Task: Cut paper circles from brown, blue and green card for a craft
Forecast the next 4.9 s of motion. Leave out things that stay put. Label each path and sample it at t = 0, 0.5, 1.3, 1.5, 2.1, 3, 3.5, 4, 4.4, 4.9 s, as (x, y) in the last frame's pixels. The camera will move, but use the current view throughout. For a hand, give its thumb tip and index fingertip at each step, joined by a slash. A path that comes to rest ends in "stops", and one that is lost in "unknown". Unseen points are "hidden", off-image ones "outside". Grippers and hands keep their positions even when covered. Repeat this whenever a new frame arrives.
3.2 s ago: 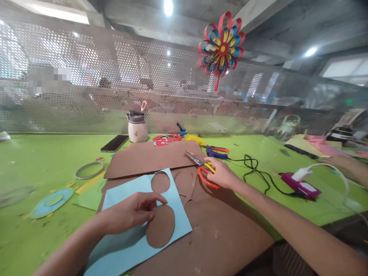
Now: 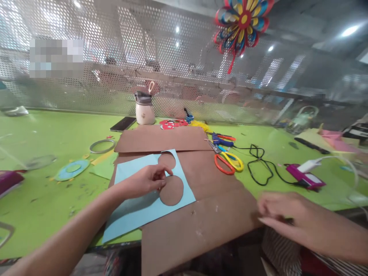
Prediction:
light blue card with round hole: (147, 199) (143, 173) (159, 182) (159, 179) (161, 177) (159, 160) stops
brown card circle: (171, 190) (172, 197) (172, 169) (173, 169) (166, 158) (174, 173) (179, 179) stops
left hand: (168, 184)/(172, 179) (166, 187)/(171, 187) (169, 162)/(170, 162) (170, 164)/(172, 163) (162, 155)/(164, 153) (169, 169)/(175, 166) (173, 175)/(178, 172) (174, 176)/(177, 176) (171, 176)/(175, 179) unknown
right hand: (265, 220)/(281, 233) (169, 164)/(169, 161) (180, 148)/(181, 141) (184, 152)/(186, 144) (192, 185)/(186, 184) (195, 189)/(189, 184) stops

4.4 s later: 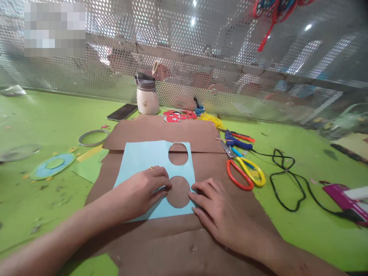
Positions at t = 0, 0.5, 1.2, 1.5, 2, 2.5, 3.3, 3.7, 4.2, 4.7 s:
right hand: (197, 208)/(188, 199) (198, 207)/(190, 202) (197, 209)/(189, 199) (197, 210)/(189, 199) (196, 212)/(189, 200) (194, 216)/(189, 201) (192, 221)/(188, 204) (191, 222)/(187, 206) (193, 221)/(187, 204) (194, 226)/(189, 203)

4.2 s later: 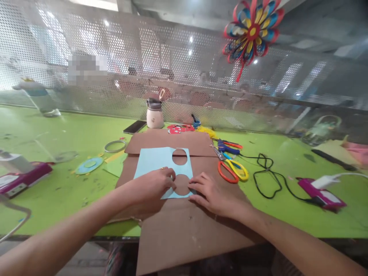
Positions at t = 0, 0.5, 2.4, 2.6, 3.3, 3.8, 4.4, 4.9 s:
brown card circle: (182, 185) (183, 184) (184, 180) (182, 178) (171, 166) (176, 179) (174, 180) (173, 180)
blue hot glue gun: (228, 149) (228, 149) (232, 140) (241, 135) (226, 160) (209, 176) (210, 171) (207, 176)
left hand: (168, 191)/(176, 195) (177, 189)/(177, 192) (176, 189)/(184, 191) (179, 180)/(180, 186) (167, 171)/(169, 171) (161, 187)/(171, 188) (173, 185)/(171, 189) (171, 185)/(168, 189)
right hand: (191, 198)/(187, 189) (192, 201)/(188, 189) (232, 143)/(232, 141) (239, 141)/(238, 139) (233, 167)/(226, 166) (217, 184)/(208, 178) (217, 179)/(208, 173) (213, 183)/(206, 179)

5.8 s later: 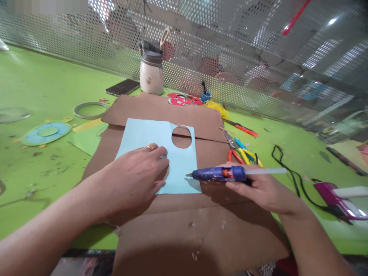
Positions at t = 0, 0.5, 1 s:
left hand: (166, 178)/(160, 181) (168, 179)/(163, 180) (170, 175)/(174, 161)

